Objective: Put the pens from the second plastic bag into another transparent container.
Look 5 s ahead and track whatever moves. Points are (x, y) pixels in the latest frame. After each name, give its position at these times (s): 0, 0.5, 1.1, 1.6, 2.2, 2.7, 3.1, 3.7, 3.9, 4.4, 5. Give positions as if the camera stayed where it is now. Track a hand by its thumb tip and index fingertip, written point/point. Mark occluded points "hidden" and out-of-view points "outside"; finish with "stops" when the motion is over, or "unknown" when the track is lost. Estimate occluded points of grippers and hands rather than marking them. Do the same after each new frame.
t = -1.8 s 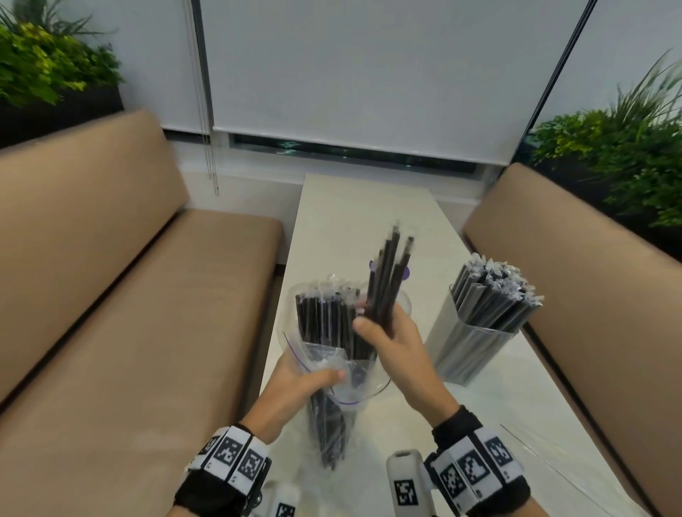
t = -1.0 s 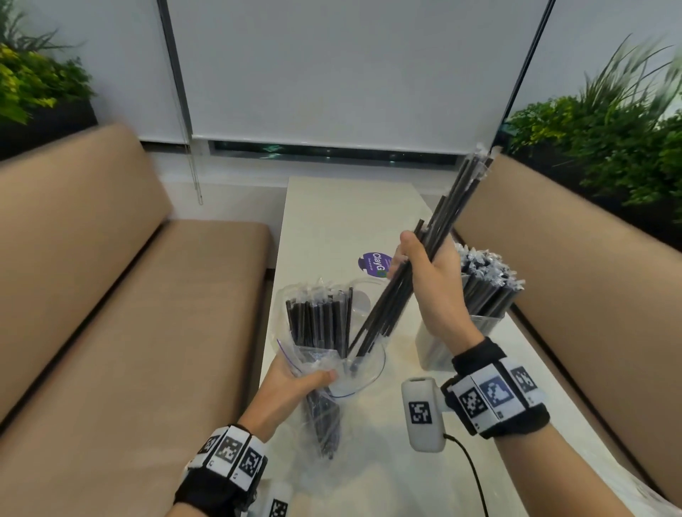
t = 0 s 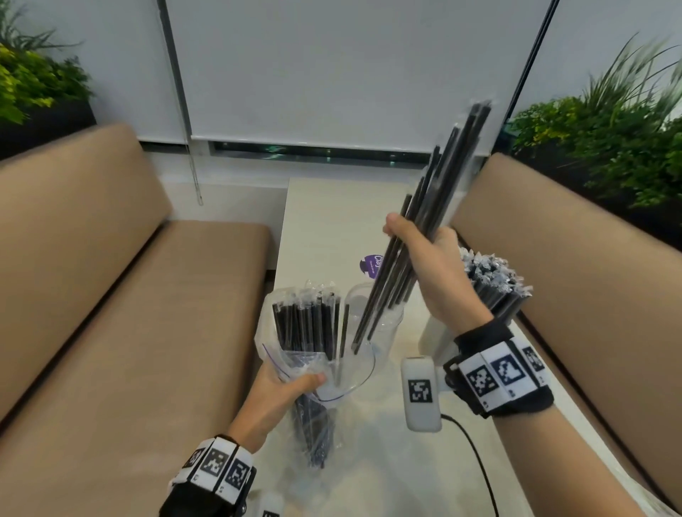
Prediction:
clear zip plastic bag: (317, 378) (299, 385) (300, 385) (300, 385) (315, 378) (305, 380) (302, 380) (305, 382) (305, 381) (305, 382) (314, 382)
bunch of black wrapped pens: (418, 229) (405, 227) (382, 302) (382, 302) hidden hidden hidden hidden hidden hidden hidden
bunch of black wrapped pens: hidden hidden hidden (323, 344) (378, 280) (414, 238) (379, 300) (379, 300) (380, 302) hidden hidden
bunch of black wrapped pens: hidden hidden hidden hidden hidden hidden hidden hidden hidden (308, 356) (357, 312)
left hand: (325, 378)/(314, 339) (308, 388)/(297, 349) (312, 391)/(302, 353) (317, 386)/(307, 340) (324, 379)/(310, 349) (318, 383)/(304, 349) (312, 385)/(302, 349) (315, 385)/(306, 356) (314, 384)/(308, 355) (312, 384)/(310, 347) (315, 391)/(318, 355)
right hand: (390, 215)/(387, 226) (392, 213)/(390, 220) (391, 258)/(422, 234) (304, 332)/(311, 320) (388, 220)/(391, 222) (428, 189)/(437, 189) (388, 249)/(420, 212) (379, 258)/(381, 238) (392, 255)/(392, 269) (306, 319)/(314, 296) (355, 269)/(350, 278)

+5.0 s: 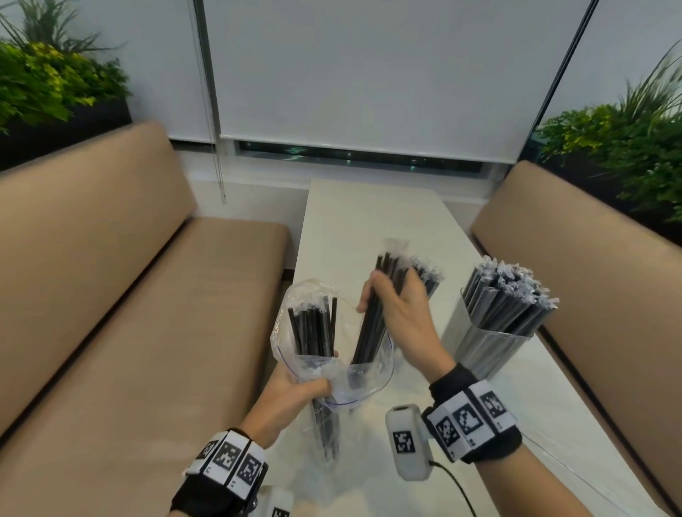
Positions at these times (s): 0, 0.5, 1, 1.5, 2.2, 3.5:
bunch of black wrapped pens: (376, 314) (432, 243) (403, 299) hidden hidden hidden
bunch of black wrapped pens: (318, 362) (308, 364) (303, 363) (311, 364) (335, 372) (400, 289)
left hand: (331, 390)/(335, 355) (324, 392)/(325, 354) (321, 388)/(316, 352) (322, 389)/(324, 353) (329, 401)/(347, 360) (330, 401)/(327, 347)
right hand: (376, 272)/(371, 280) (460, 181)/(459, 177) (424, 241)/(424, 222) (370, 274)/(367, 261) (312, 327)/(321, 331) (402, 241)/(413, 239)

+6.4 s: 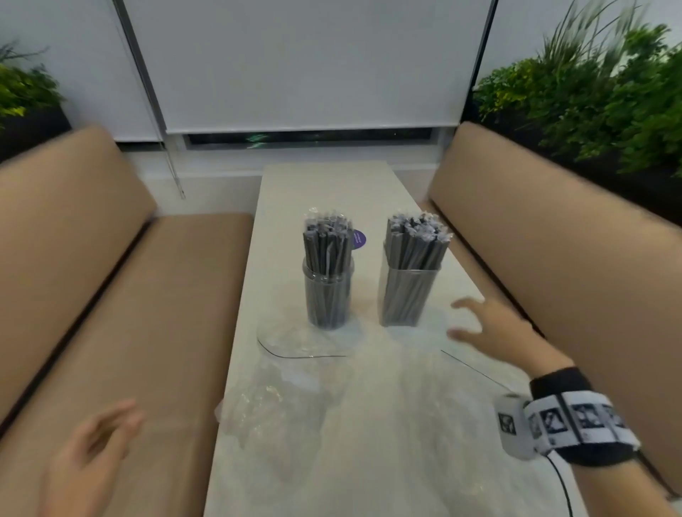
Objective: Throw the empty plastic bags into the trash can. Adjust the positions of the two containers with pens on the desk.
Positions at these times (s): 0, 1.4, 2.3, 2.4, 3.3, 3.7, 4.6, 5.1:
clear zip plastic bag: (286, 400) (267, 395) (312, 428) (319, 462) hidden hidden outside hidden
clear zip plastic bag: (469, 432) (312, 365) (324, 456) (340, 503) hidden hidden outside hidden

